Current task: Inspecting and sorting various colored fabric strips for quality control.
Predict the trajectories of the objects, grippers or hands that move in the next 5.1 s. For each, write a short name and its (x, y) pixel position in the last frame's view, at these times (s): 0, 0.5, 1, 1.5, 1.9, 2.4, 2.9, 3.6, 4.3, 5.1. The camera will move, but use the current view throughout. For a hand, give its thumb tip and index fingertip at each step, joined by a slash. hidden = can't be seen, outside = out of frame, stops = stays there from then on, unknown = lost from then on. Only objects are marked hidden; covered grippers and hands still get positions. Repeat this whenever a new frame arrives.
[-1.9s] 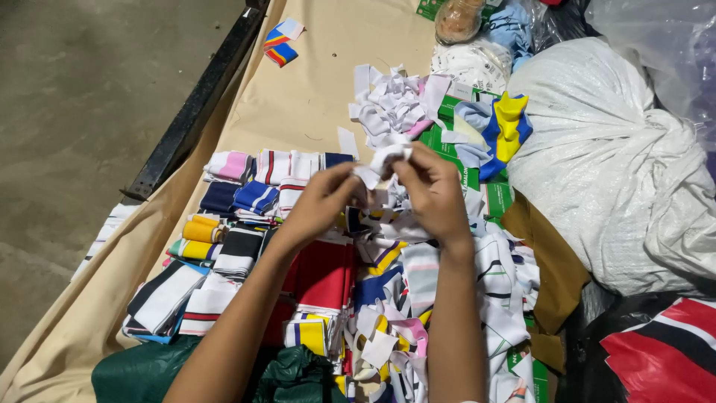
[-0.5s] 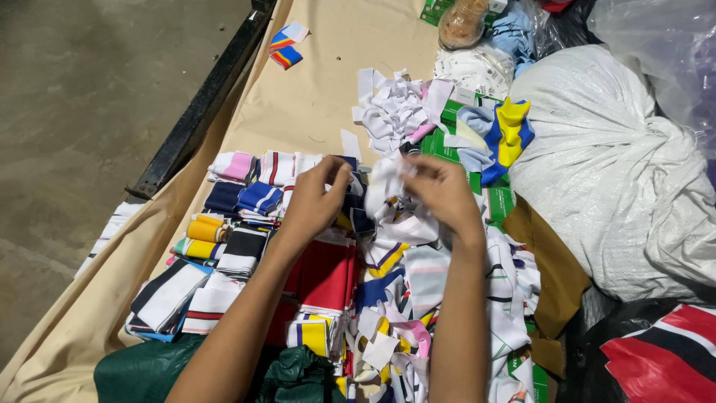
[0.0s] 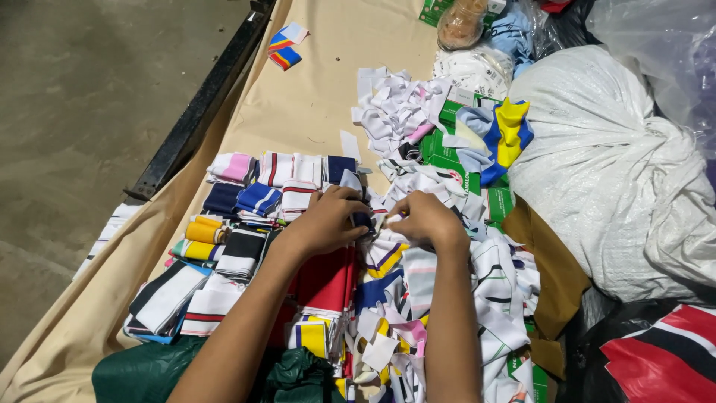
black fabric strip with white stripe: (409, 151) (409, 151) (409, 151) (409, 151) (409, 151) (412, 155) (405, 163) (363, 170) (389, 174) (423, 180)
yellow, navy and white fabric strip: (387, 261) (387, 261) (412, 194) hidden hidden hidden hidden hidden hidden hidden
left hand: (366, 230)/(367, 214) (367, 213)/(371, 208) (370, 189)/(377, 200) (391, 232)/(390, 224) (387, 222)/(387, 216) (387, 216)/(386, 210) (405, 237)/(404, 221) (366, 177)/(371, 156) (386, 200)/(383, 174) (395, 231)/(387, 229)
right hand: (389, 230)/(389, 223) (390, 200)/(387, 180) (429, 171)/(428, 170) (401, 214)/(408, 213) (402, 217)/(406, 212) (395, 182)/(401, 176) (426, 153)/(410, 162) (373, 184)/(381, 158) (405, 157)/(408, 158) (464, 156)/(463, 152)

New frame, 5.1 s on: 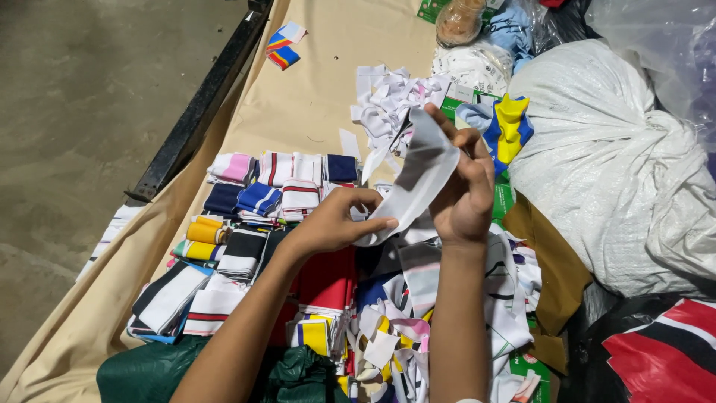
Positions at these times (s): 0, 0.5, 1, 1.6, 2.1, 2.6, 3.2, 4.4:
black fabric strip with white stripe: (420, 174) (366, 213) (402, 172) (414, 182) (422, 183) (437, 171) (347, 195) (343, 189)
left hand: (395, 226)/(386, 225) (345, 167)/(352, 156) (365, 187)/(379, 196) (387, 224)/(384, 241) (401, 238)/(400, 254) (385, 211)/(374, 205) (317, 146)/(336, 130) (348, 147)/(353, 135)
right hand: (461, 150)/(460, 146) (479, 164)/(439, 160) (407, 166)/(400, 150) (446, 137)/(440, 144) (474, 139)/(467, 140) (502, 137)/(493, 132) (379, 202)/(372, 211) (354, 170)/(367, 136)

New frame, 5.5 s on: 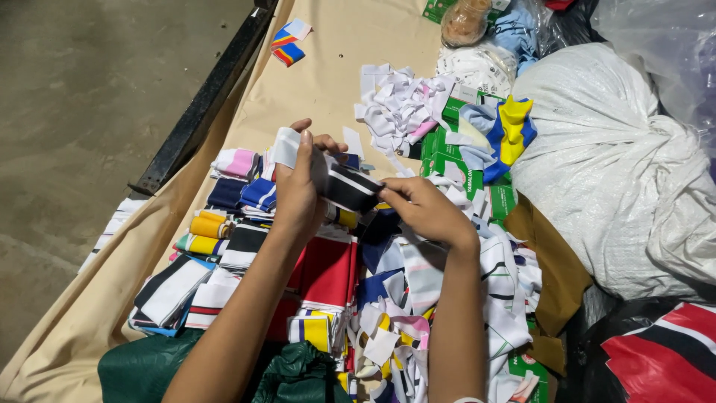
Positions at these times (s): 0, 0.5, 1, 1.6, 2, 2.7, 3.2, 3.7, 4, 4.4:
black fabric strip with white stripe: (345, 186) (387, 168) (352, 161) (359, 186) (365, 185) (367, 189) (343, 172) (339, 180) (341, 173) (342, 166)
left hand: (304, 131)/(311, 120) (389, 171)/(379, 158) (372, 173)/(352, 136) (314, 138)/(336, 124) (337, 143)/(367, 135) (363, 158)/(384, 154) (311, 137)/(339, 124) (250, 141)/(268, 126) (248, 150)/(265, 133) (243, 152)/(261, 132)
right hand: (385, 192)/(370, 202) (419, 152)/(397, 147) (398, 161)/(385, 152) (402, 198)/(399, 198) (379, 176)/(379, 173) (370, 160)/(389, 159) (358, 203)/(361, 177) (407, 198)/(413, 212) (421, 189)/(427, 187) (423, 177)/(432, 179)

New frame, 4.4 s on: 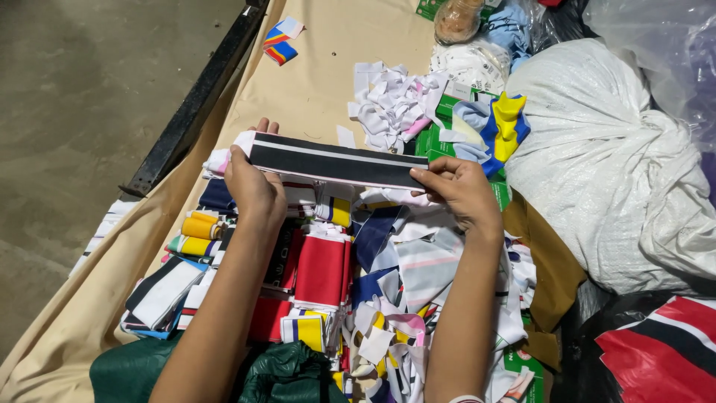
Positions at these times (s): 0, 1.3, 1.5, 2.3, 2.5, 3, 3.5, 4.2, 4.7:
black fabric strip with white stripe: (336, 163) (365, 167) (370, 166) (386, 191) (394, 176) (353, 178) (332, 186) (355, 187) (356, 197)
left hand: (235, 150)/(254, 130) (369, 174)/(374, 135) (371, 179)/(377, 136) (387, 208)/(389, 192) (380, 202)/(374, 188) (347, 151)/(378, 178) (325, 149)/(339, 134) (343, 156)/(375, 174) (368, 165)/(356, 135)
right hand: (416, 173)/(426, 175) (373, 151)/(369, 160) (379, 151)/(373, 160) (418, 170)/(418, 167) (433, 153)/(431, 151) (358, 186)/(362, 182) (339, 229)/(345, 228) (360, 171)/(358, 166) (360, 184)/(357, 177)

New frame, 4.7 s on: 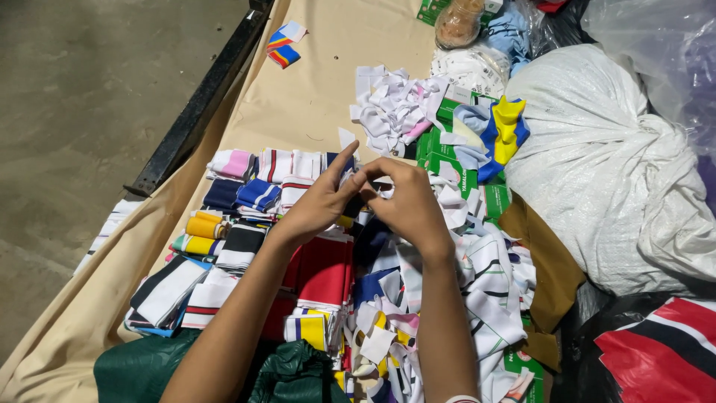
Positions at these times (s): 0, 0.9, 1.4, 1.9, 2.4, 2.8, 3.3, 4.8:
black fabric strip with white stripe: (355, 199) (340, 202) (342, 194) (342, 201) (337, 198) (339, 200) hidden (333, 199)
left hand: (367, 168)/(355, 138) (328, 200)/(330, 183) (343, 185)/(344, 167) (333, 207)/(335, 192) (339, 205)/(335, 194) (327, 207)/(332, 191) (354, 213)/(363, 190) (380, 209)/(386, 201)
right hand: (359, 186)/(356, 179) (353, 209)/(357, 190) (335, 215)/(342, 216) (350, 192)/(356, 229) (349, 204)/(352, 227) (350, 201)/(354, 229) (381, 234)/(383, 212) (421, 199)/(429, 182)

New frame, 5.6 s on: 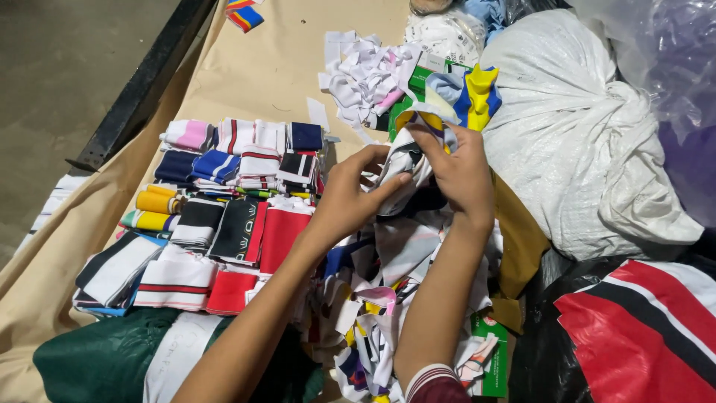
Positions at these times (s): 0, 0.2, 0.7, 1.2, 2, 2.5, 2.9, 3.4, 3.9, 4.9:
white fabric strip with orange and black stripes: (403, 170) (403, 164) (391, 174) (390, 180) (387, 175) (387, 158) (430, 124) (414, 115) (377, 146) (334, 143)
yellow, navy and white fabric strip: (428, 120) (423, 120) (407, 127) (410, 145) hidden hidden hidden (403, 158) hidden hidden
left hand: (407, 178)/(394, 152) (395, 181)/(394, 172) (336, 159)/(360, 163) (361, 150)/(369, 180) (362, 165)/(376, 182) (376, 178)/(356, 191) (369, 177)/(345, 195) (365, 181)/(375, 177) (335, 154)/(347, 164) (337, 130)/(349, 118)
right hand: (405, 119)/(414, 151) (411, 121)/(422, 161) (412, 134)/(409, 145) (423, 150)/(414, 153) (387, 199)/(404, 166) (416, 158)/(402, 158) (461, 118)/(444, 107) (453, 108)/(441, 94) (415, 101)/(409, 101) (346, 134)/(346, 135)

